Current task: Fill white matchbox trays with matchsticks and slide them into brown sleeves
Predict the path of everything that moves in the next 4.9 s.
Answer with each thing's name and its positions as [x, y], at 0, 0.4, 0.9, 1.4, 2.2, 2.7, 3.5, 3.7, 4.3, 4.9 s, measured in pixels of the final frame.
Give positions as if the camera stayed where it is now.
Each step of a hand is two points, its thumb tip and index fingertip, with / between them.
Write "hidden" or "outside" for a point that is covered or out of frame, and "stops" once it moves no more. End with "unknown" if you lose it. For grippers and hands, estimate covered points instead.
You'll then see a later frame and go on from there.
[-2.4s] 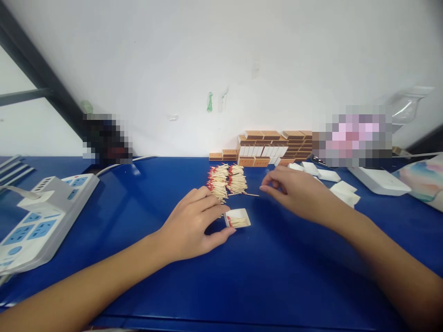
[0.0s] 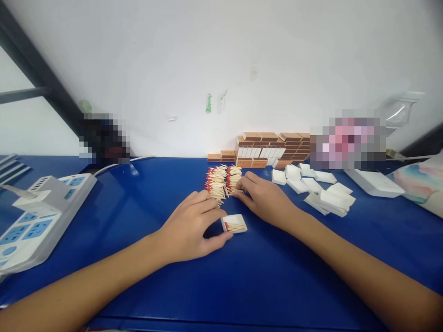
white matchbox tray: [234, 224] [234, 223] [233, 222] [232, 220] [229, 211] [229, 209] [232, 220] stops
small bunch of matchsticks: [237, 190] [236, 190] [235, 192] [238, 192] [241, 191] [237, 200] [234, 208] [233, 208] [237, 205] [238, 204]
left hand: [232, 233]/[229, 220] [232, 233]/[227, 219] [231, 233]/[226, 219] [230, 229]/[225, 216] [227, 217]/[220, 209] [227, 218]/[222, 205] [231, 227]/[228, 210] [230, 221]/[228, 213] [222, 219]/[220, 220] [215, 198]/[212, 202]
right hand: [236, 192]/[240, 193] [238, 191]/[241, 193] [239, 192]/[244, 195] [244, 190]/[248, 191] [252, 192]/[254, 194] [242, 203]/[248, 209] [239, 208]/[246, 217] [240, 207]/[247, 216] [243, 203]/[251, 212] [246, 203]/[252, 209]

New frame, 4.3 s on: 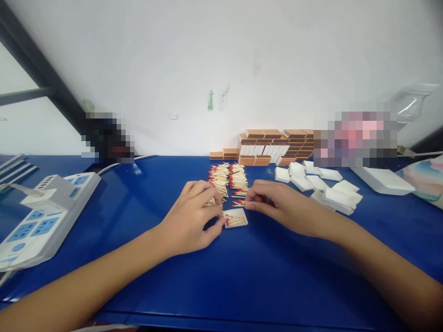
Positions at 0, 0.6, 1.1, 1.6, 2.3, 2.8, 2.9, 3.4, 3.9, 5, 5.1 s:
small bunch of matchsticks: [240, 203] [241, 202] [234, 214] [234, 217] [234, 217] hidden hidden hidden hidden hidden hidden
red-tipped matchstick: hidden [221, 195] [229, 204] [230, 202] [231, 204] [230, 209] [230, 208] [230, 199] [230, 205] hidden hidden
left hand: [225, 217]/[222, 218] [218, 196]/[214, 200] [223, 206]/[224, 207] [222, 205]/[222, 205] [224, 207]/[225, 208] [225, 210]/[223, 213] [223, 209]/[223, 212] [224, 202]/[225, 206] [235, 212]/[231, 216] [235, 231]/[228, 217] [235, 233]/[229, 218]
right hand: [245, 201]/[254, 210] [249, 201]/[255, 207] [243, 212]/[246, 214] [247, 214]/[252, 214] [245, 215]/[250, 221] [244, 214]/[242, 220] [243, 215]/[239, 218] [234, 213]/[236, 219] [232, 203]/[233, 209] [243, 203]/[246, 206] [246, 195]/[247, 194]

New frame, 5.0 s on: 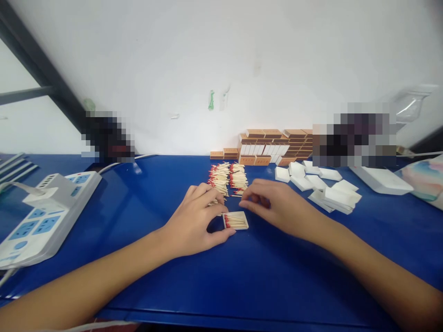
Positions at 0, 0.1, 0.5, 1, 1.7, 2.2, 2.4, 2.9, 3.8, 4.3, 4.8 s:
white matchbox tray: [235, 220] [237, 222] [236, 224] [236, 222] [233, 210] [235, 221] [235, 221] stops
small bunch of matchsticks: [237, 193] [239, 193] [239, 194] [241, 194] [242, 197] [236, 220] [236, 219] [237, 220] stops
left hand: [235, 230]/[229, 216] [235, 231]/[230, 217] [235, 234]/[229, 218] [235, 234]/[229, 217] [233, 220]/[225, 207] [237, 229]/[229, 215] [235, 232]/[229, 217] stops
right hand: [243, 202]/[246, 205] [247, 194]/[247, 193] [245, 194]/[250, 198] [250, 193]/[253, 197] [252, 195]/[256, 201] [243, 216]/[246, 220] [245, 217]/[245, 217] [247, 220]/[254, 226] [244, 219]/[248, 223] [243, 221]/[246, 227] [238, 224]/[242, 228]

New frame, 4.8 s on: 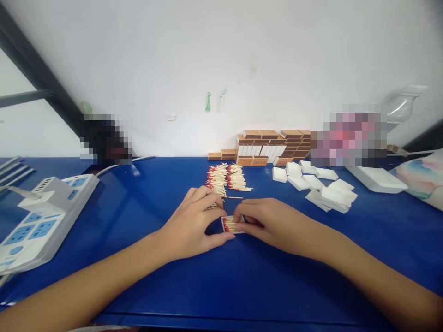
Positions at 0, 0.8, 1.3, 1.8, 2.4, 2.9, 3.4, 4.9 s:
small bunch of matchsticks: hidden [236, 188] [237, 189] [244, 189] [243, 194] [239, 207] [234, 222] [234, 223]
right hand: [236, 225]/[240, 229] [240, 216]/[245, 221] [243, 193]/[246, 198] [252, 188]/[253, 190] [251, 193]/[255, 198] [248, 205]/[255, 213] [240, 219]/[243, 224] [236, 216]/[239, 221]

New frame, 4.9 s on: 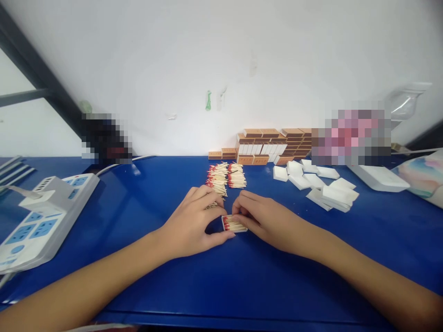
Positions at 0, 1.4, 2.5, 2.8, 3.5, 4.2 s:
small bunch of matchsticks: [237, 186] [238, 189] [233, 218] [233, 220] hidden hidden
right hand: [237, 216]/[239, 220] [245, 188]/[247, 191] [239, 214]/[242, 220] [238, 212]/[239, 217] [292, 151]/[296, 156] [316, 124]/[317, 135]

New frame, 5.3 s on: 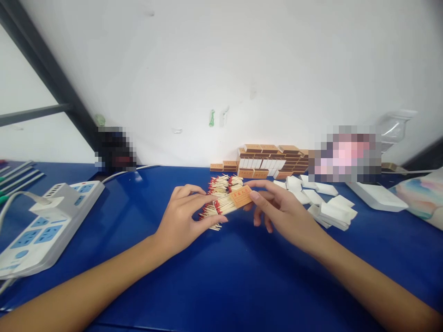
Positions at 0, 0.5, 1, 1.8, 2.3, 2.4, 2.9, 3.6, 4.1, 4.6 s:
white matchbox tray: [224, 205] [215, 197] [214, 165] stops
brown matchbox sleeve: [240, 197] [226, 196] [217, 163] stops
white matchbox tray: [280, 184] [280, 184] [280, 184] [270, 192] [235, 229] [236, 229] [235, 233] [233, 236] stops
left hand: [226, 219]/[218, 201] [219, 204]/[214, 188] [216, 166]/[212, 163] [223, 211]/[223, 205] [237, 243]/[232, 222] [239, 244]/[233, 218] [243, 253]/[230, 233] [239, 249]/[236, 224] [238, 249]/[235, 222] [237, 250]/[231, 229]
right hand: [248, 193]/[242, 184] [238, 214]/[232, 192] [253, 196]/[252, 197] [264, 195]/[271, 201] [248, 205]/[253, 214] [252, 200]/[256, 208] [240, 213]/[250, 223] [237, 195]/[236, 194] [237, 196]/[239, 198] [239, 197]/[243, 200]

